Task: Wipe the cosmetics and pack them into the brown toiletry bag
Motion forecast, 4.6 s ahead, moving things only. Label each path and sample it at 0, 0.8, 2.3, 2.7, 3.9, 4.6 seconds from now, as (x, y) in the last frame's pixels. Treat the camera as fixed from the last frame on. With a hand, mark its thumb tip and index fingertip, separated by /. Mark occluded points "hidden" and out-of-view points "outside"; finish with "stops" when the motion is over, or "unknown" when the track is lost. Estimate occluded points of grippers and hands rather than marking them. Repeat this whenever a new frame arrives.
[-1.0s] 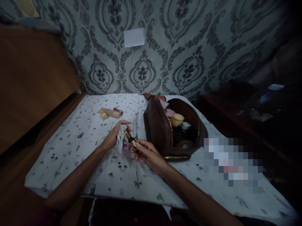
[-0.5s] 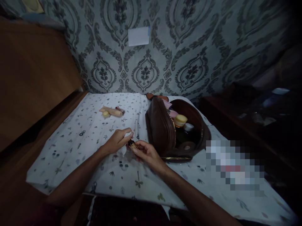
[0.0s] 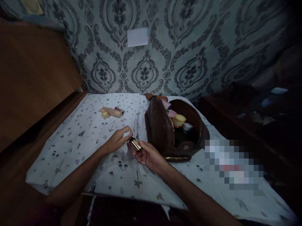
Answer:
black and gold cosmetic bottle: (135, 144) (133, 144) (134, 147) (149, 152) (174, 122) hidden
white wipe: (126, 136) (122, 147) (120, 157) (129, 154) (165, 140) (164, 141)
left hand: (133, 133)/(131, 137) (130, 128)/(132, 138) (134, 136)/(130, 145) unknown
right hand: (138, 141)/(132, 144) (136, 143)/(131, 147) (137, 145)/(135, 143) (160, 155)/(154, 151) (176, 125)/(172, 123) (176, 129)/(171, 131)

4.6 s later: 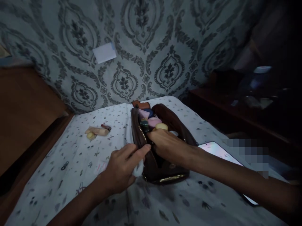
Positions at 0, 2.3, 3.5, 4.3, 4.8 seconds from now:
white wipe: (138, 168) hidden (114, 140) (111, 171) (111, 165)
dark red lip gloss with white label: (106, 127) hidden (116, 136) (119, 149) (121, 163)
left hand: (132, 163)/(149, 146) (113, 131)/(112, 126) (109, 142)/(115, 136) (105, 170)/(118, 161) (114, 160)/(117, 152)
right hand: (157, 143)/(153, 147) (125, 196)/(121, 202) (109, 187)/(109, 177) (115, 166)/(116, 164) (112, 170)/(118, 165)

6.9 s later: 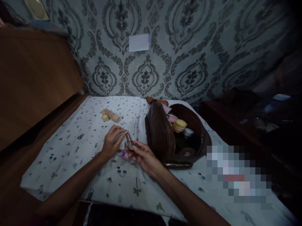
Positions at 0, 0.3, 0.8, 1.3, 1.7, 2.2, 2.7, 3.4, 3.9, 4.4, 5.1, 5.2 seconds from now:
white wipe: (123, 142) (127, 145) (124, 138) (118, 136) hidden hidden hidden (117, 139) (129, 153) (117, 144) (125, 154) (126, 156)
dark red lip gloss with white label: (129, 141) (134, 138) (131, 140) (129, 146) (131, 148) (128, 146) (127, 149) (127, 148) (132, 150) (127, 150) (132, 153) (130, 152)
pink and white cream tube: (123, 154) (123, 154) (123, 154) (123, 154) (123, 154) (111, 154) (102, 148) (102, 127) stops
left hand: (124, 134)/(127, 132) (129, 142)/(134, 139) (126, 136)/(129, 129) (123, 133)/(125, 133) (126, 143)/(128, 144) (108, 153)/(114, 152) (95, 145)/(103, 143) (116, 141)/(119, 136) (125, 152)/(130, 149) (114, 146)/(119, 142) (129, 155)/(134, 153) (125, 153)/(130, 151)
right hand: (132, 146)/(129, 144) (132, 147)/(132, 142) (132, 146)/(128, 143) (132, 150)/(130, 145) (133, 152)/(131, 147) (131, 152)/(129, 149) (132, 155)/(129, 150) (132, 153)/(130, 152) (133, 155)/(130, 152) (130, 155)/(129, 153) stops

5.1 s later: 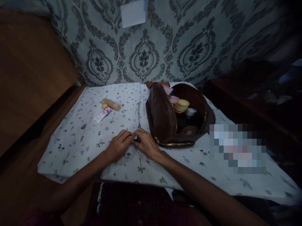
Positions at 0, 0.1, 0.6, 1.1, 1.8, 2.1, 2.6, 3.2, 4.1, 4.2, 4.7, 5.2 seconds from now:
white wipe: (128, 139) (129, 140) (116, 134) (117, 136) (117, 138) (117, 140) (123, 146) (110, 135) (129, 143) (130, 142) (117, 133) (121, 138)
dark red lip gloss with white label: (135, 137) (132, 137) (129, 135) (132, 138) (128, 137) (129, 136) (127, 136) (128, 136) (127, 136) (127, 136) (129, 137) (130, 137)
left hand: (131, 139)/(136, 137) (128, 138)/(132, 136) (115, 132)/(118, 131) (128, 139)/(132, 137) (119, 140)/(122, 144) (119, 142)/(121, 133) (125, 150)/(127, 135) (113, 135)/(112, 131) (123, 145)/(132, 140) (124, 146)/(134, 140) (115, 135)/(120, 130) (118, 140)/(124, 134)
right hand: (134, 141)/(132, 138) (133, 140)/(133, 139) (134, 141)/(131, 136) (134, 141)/(130, 138) (133, 141)/(130, 138) (132, 141)/(129, 137) (127, 147)/(123, 145) (132, 141)/(133, 135) (134, 142)/(129, 138) (135, 141)/(129, 138) (132, 141)/(128, 137) (132, 141)/(129, 138)

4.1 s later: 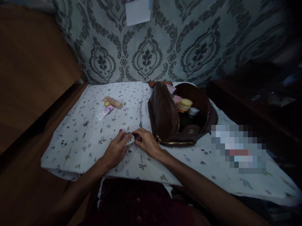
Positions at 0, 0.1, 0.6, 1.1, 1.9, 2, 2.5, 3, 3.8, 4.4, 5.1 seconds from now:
white wipe: (131, 140) (132, 140) (119, 131) (123, 135) (128, 140) (124, 137) (117, 135) (128, 142) (122, 142) (113, 141) (123, 143)
dark red lip gloss with white label: (129, 134) (129, 134) (131, 135) (131, 135) (133, 138) (132, 138) (129, 138) (133, 140) (131, 140) (127, 142) (131, 142)
left hand: (125, 143)/(134, 137) (126, 143)/(136, 137) (117, 133)/(122, 128) (120, 138)/(126, 131) (125, 142)/(132, 135) (122, 139)/(127, 133) (116, 136)/(120, 133) (125, 145)/(132, 138) (121, 145)/(126, 139) (114, 142)/(116, 139) (124, 145)/(128, 139)
right hand: (136, 140)/(131, 136) (137, 139)/(130, 136) (133, 139)/(130, 135) (134, 139)/(130, 135) (134, 142)/(132, 139) (132, 141)/(132, 138) (131, 141)/(132, 139) (134, 143)/(132, 140) (131, 143)/(131, 141) (129, 146)/(129, 141) (132, 145)/(128, 142)

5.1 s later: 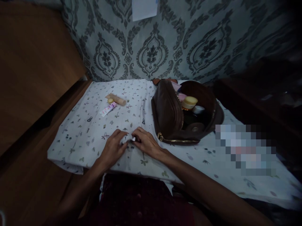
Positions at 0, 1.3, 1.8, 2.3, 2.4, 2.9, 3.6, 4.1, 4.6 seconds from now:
white wipe: (126, 139) (111, 142) (117, 140) (119, 142) (127, 145) (118, 141) (117, 137) (125, 136) (116, 140)
left hand: (127, 140)/(131, 135) (114, 142)/(117, 138) (117, 143)/(121, 137) (119, 144)/(123, 137) (125, 146)/(131, 139) (117, 143)/(122, 136) (117, 139)/(121, 133) (122, 141)/(128, 133) (114, 142)/(118, 135)
right hand: (135, 141)/(131, 138) (131, 145)/(131, 142) (131, 146)/(128, 141) (131, 147)/(129, 142) (131, 147)/(131, 145) (130, 148)/(129, 143) (131, 139)/(128, 136) (131, 140)/(129, 132) (131, 139)/(130, 136)

